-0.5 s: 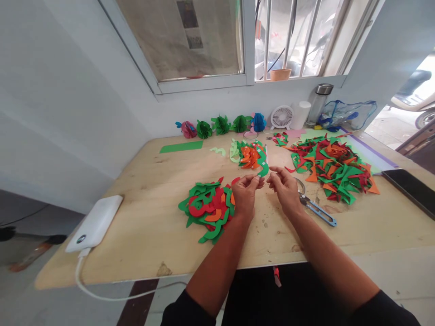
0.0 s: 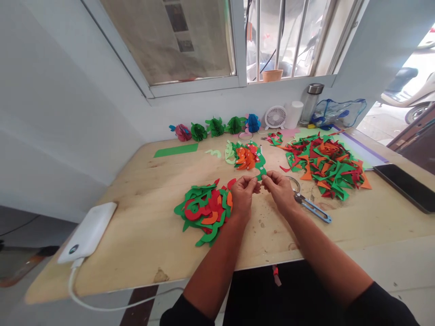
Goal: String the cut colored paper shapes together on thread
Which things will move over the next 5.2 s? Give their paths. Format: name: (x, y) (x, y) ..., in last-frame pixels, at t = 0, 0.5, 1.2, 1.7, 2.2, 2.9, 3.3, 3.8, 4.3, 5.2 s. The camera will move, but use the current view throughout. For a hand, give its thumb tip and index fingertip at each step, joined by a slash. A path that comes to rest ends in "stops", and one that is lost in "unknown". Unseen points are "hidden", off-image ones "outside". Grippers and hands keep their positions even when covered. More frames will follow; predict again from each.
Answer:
green paper cutout: (261, 165) (261, 163) (246, 170) (252, 177) (257, 179) (255, 186) (259, 188) stops
left hand: (258, 178)/(257, 182) (256, 177)/(253, 172) (253, 177)/(248, 173) (254, 180)/(254, 176) (260, 180)/(259, 175) (258, 181)/(254, 180) (264, 184)/(260, 183) (264, 184)/(261, 183) (264, 184)/(262, 183) (265, 181)/(262, 181)
right hand: (261, 176)/(261, 181) (262, 176)/(263, 183) (256, 184)/(257, 189) (258, 181)/(257, 185) (262, 178)/(260, 183) (269, 174)/(267, 178) (302, 187)/(299, 189) (297, 189)/(294, 191) (298, 189)/(297, 192) (263, 178)/(263, 181)

